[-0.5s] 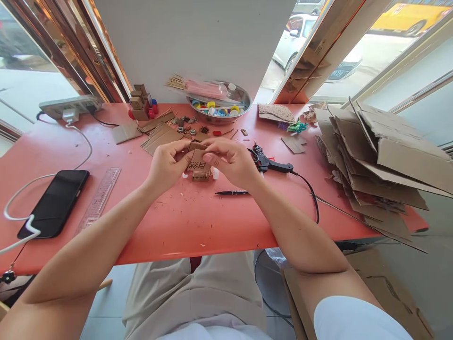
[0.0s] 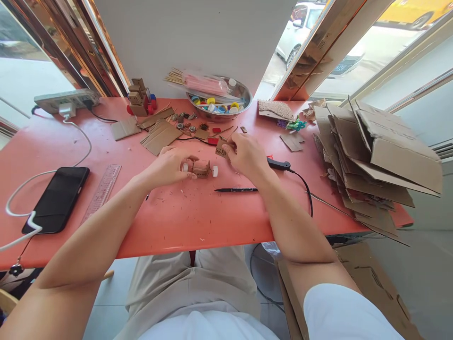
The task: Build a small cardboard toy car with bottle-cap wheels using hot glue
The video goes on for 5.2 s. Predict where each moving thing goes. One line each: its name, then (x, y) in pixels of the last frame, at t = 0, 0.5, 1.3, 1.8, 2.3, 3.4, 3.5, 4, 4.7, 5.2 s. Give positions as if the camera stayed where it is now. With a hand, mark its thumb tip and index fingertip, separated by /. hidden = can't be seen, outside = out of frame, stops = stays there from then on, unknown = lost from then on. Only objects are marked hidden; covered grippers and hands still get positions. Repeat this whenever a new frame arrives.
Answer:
cardboard chassis with white bottle-cap wheels: (200, 170) (194, 162) (193, 166) (193, 165) (193, 163) stops
folded cardboard strip: (224, 147) (218, 157) hidden hidden hidden (222, 159) stops
tiny cardboard piece: hidden hidden hidden hidden hidden hidden (188, 122) (214, 126) (196, 184) (203, 186)
left hand: (192, 174)/(195, 163) (190, 165)/(191, 159) (184, 170)/(187, 165) (184, 170)/(187, 165) (185, 170)/(186, 164) (183, 129)/(189, 128) (182, 130)/(189, 130) (211, 125)/(209, 123) (206, 183)/(189, 189) (209, 190)/(204, 188)
right hand: (221, 146)/(223, 149) (207, 162)/(197, 151) (200, 169)/(197, 160) (198, 168)/(198, 166) (196, 165)/(197, 157) (223, 141)/(219, 142) (222, 140)/(219, 143) (214, 138)/(212, 130) (190, 192)/(197, 193) (198, 190)/(208, 192)

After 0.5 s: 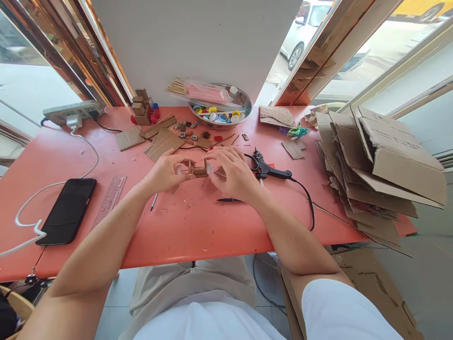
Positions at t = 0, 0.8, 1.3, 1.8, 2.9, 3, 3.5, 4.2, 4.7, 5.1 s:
tiny cardboard piece: hidden hidden hidden hidden hidden (190, 129) (216, 138) (199, 197) (205, 196) (203, 192)
left hand: (192, 175)/(193, 168) (187, 179)/(190, 173) (187, 179)/(189, 173) (188, 179)/(188, 173) (185, 137)/(191, 135) (185, 138)/(191, 137) (213, 138)/(211, 135) (209, 199)/(193, 201) (211, 202)/(206, 199) (208, 196)/(201, 188)
right hand: (210, 172)/(199, 161) (202, 178)/(200, 168) (200, 177)/(200, 174) (199, 174)/(199, 165) (225, 150)/(221, 151) (224, 150)/(221, 152) (216, 151)/(214, 142) (193, 203)/(200, 204) (201, 200)/(211, 203) (200, 194)/(216, 201)

